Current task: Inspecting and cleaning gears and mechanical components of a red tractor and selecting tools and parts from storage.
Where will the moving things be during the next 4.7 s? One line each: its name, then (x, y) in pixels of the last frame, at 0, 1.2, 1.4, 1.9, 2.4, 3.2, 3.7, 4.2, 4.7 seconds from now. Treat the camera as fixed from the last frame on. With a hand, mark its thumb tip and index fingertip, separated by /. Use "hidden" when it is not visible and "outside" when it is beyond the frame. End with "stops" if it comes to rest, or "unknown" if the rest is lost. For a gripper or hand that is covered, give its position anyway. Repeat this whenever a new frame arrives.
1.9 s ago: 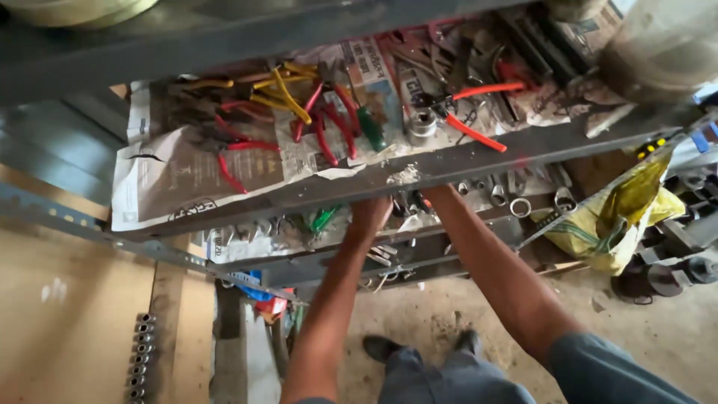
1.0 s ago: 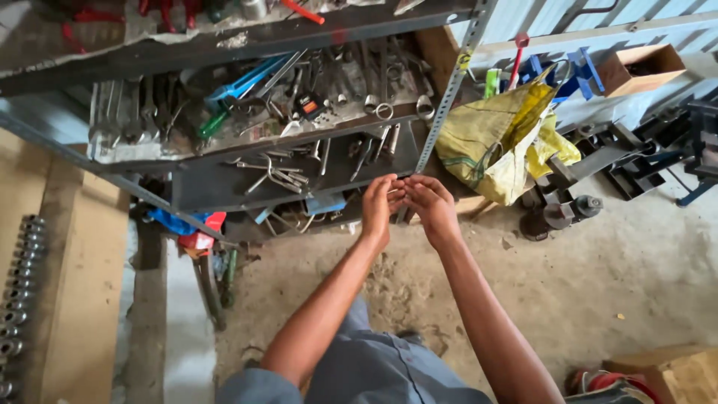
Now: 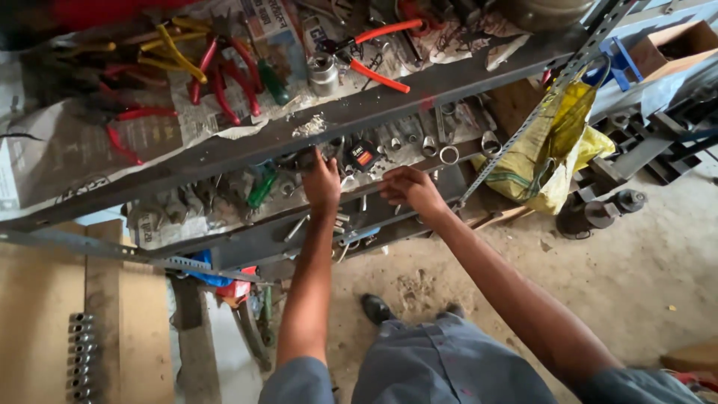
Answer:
short thin metal rod: hidden (335, 145) (346, 153) (368, 177) outside hidden hidden hidden hidden
left hand: (333, 159)/(316, 146) (336, 159)/(324, 141) (341, 162)/(340, 149) (377, 183)/(369, 191) outside outside unknown
right hand: (396, 176)/(387, 175) (378, 169)/(371, 170) (384, 170)/(377, 170) (390, 177)/(382, 170) outside outside unknown

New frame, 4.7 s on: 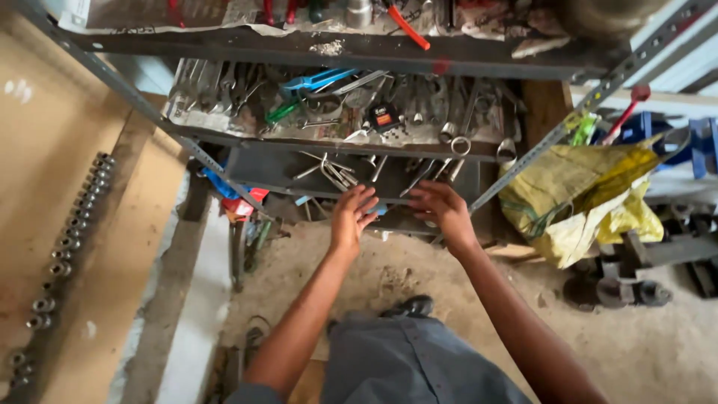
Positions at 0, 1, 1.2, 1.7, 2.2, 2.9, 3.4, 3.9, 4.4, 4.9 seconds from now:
black and orange tape measure: (383, 117) (383, 117) (383, 117) (396, 111) (433, 165) (403, 170) (387, 164) (381, 161) (418, 137) (441, 44)
left hand: (355, 194)/(362, 187) (360, 192)/(364, 185) (385, 152)/(383, 137) (409, 123)/(389, 89) (424, 162)/(429, 139) (376, 153)/(382, 146) (297, 133)/(300, 123) (353, 154)/(350, 142) (325, 124)/(324, 114) (355, 125)/(362, 121)
right hand: (430, 196)/(424, 182) (420, 229)/(410, 223) (436, 211)/(427, 205) (446, 177)/(435, 175) (440, 157)/(432, 152) (409, 171)/(405, 152) (379, 179)/(386, 157) (392, 172)/(372, 141) (419, 150)/(413, 120) (443, 50)/(452, 10)

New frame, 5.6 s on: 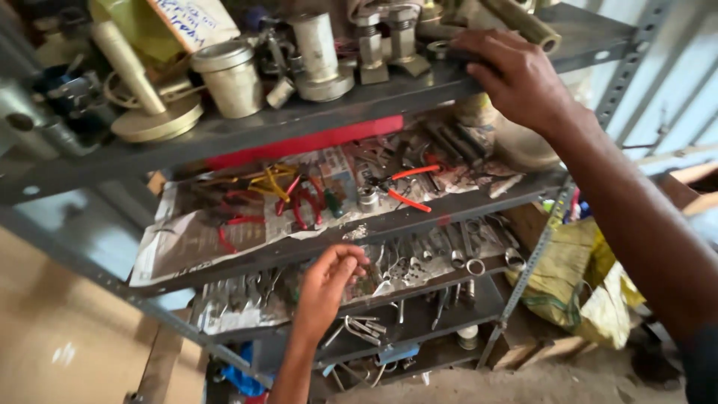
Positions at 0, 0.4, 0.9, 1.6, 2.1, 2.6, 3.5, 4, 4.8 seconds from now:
black and orange tape measure: (468, 54) (473, 37) hidden hidden hidden hidden hidden hidden hidden
steel ball bearing: (439, 49) (439, 49) (439, 49) (482, 226) (483, 273) (482, 276) (473, 280) (479, 276) (458, 273)
left hand: (352, 260)/(361, 254) (364, 260)/(375, 256) (421, 192)/(432, 183) (476, 233)/(476, 218) (466, 271)/(475, 268) (463, 278)/(476, 274) (468, 291)/(480, 283) (462, 298)/(471, 281) (450, 275)/(456, 267)
right hand: (471, 69)/(461, 42) (479, 51)/(480, 24) (453, 23)/(459, 8) (505, 203)/(487, 203) (510, 266)/(490, 255) (496, 293)/(484, 255) (487, 295)/(480, 260) (495, 291)/(482, 257) (480, 280)/(468, 264)

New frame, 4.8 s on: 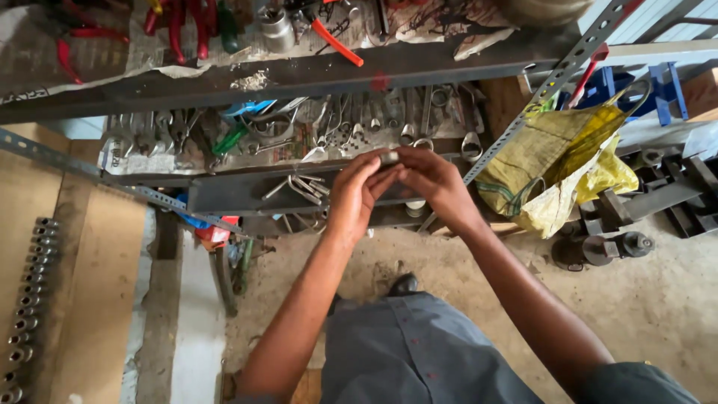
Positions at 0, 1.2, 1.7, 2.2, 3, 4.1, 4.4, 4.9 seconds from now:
steel ball bearing: (388, 158) (383, 186) (393, 185) (388, 174) (403, 190) (395, 173) (419, 188) (387, 168)
left hand: (372, 161)/(384, 152) (381, 197)/(385, 137) (393, 185)/(387, 127) (389, 172)/(381, 119) (405, 189)/(405, 143) (405, 175)/(404, 165) (426, 183)/(419, 157) (390, 168)/(412, 139)
right hand: (404, 174)/(400, 150) (387, 218)/(377, 166) (397, 191)/(394, 172) (408, 184)/(390, 187) (401, 204)/(396, 179) (405, 185)/(411, 172) (454, 131)/(397, 121) (443, 162)/(400, 137)

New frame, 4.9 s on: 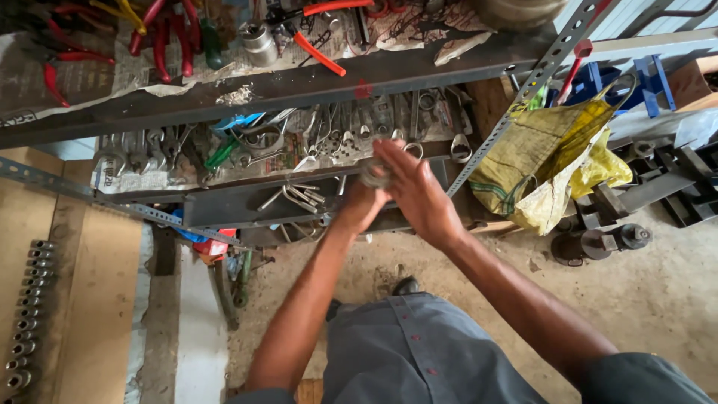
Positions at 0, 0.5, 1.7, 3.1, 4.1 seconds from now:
steel ball bearing: (377, 173) (357, 159) (364, 164) (372, 172) (368, 164)
left hand: (379, 173)/(400, 144) (360, 149)/(374, 134) (359, 165)/(406, 134) (367, 174)/(393, 147) (362, 152)/(400, 136)
right hand: (429, 165)/(386, 142) (435, 166)/(390, 157) (418, 150)/(385, 144) (424, 141)/(382, 134) (417, 164)/(383, 148)

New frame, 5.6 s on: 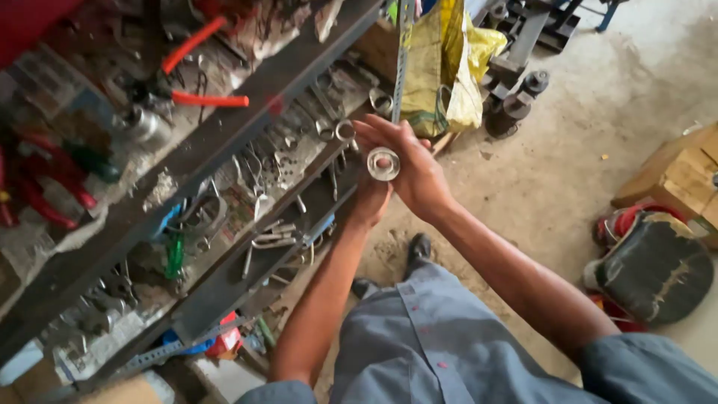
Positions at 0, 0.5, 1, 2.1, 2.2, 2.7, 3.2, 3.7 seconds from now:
steel ball bearing: (383, 164) (353, 153) (363, 147) (412, 150) (397, 158) (372, 161) (403, 160) (396, 161)
left hand: (387, 154)/(392, 127) (347, 155)/(357, 117) (359, 140)/(353, 109) (422, 137)/(406, 102) (399, 147)/(391, 107) (378, 154)/(376, 115) (412, 156)/(420, 112) (403, 169)/(415, 116)
right hand: (406, 125)/(369, 119) (374, 128)/(337, 127) (420, 112)/(380, 119) (433, 117)/(390, 117) (443, 132)/(401, 131) (456, 131)/(418, 143) (425, 169)/(389, 143) (426, 157)/(388, 138)

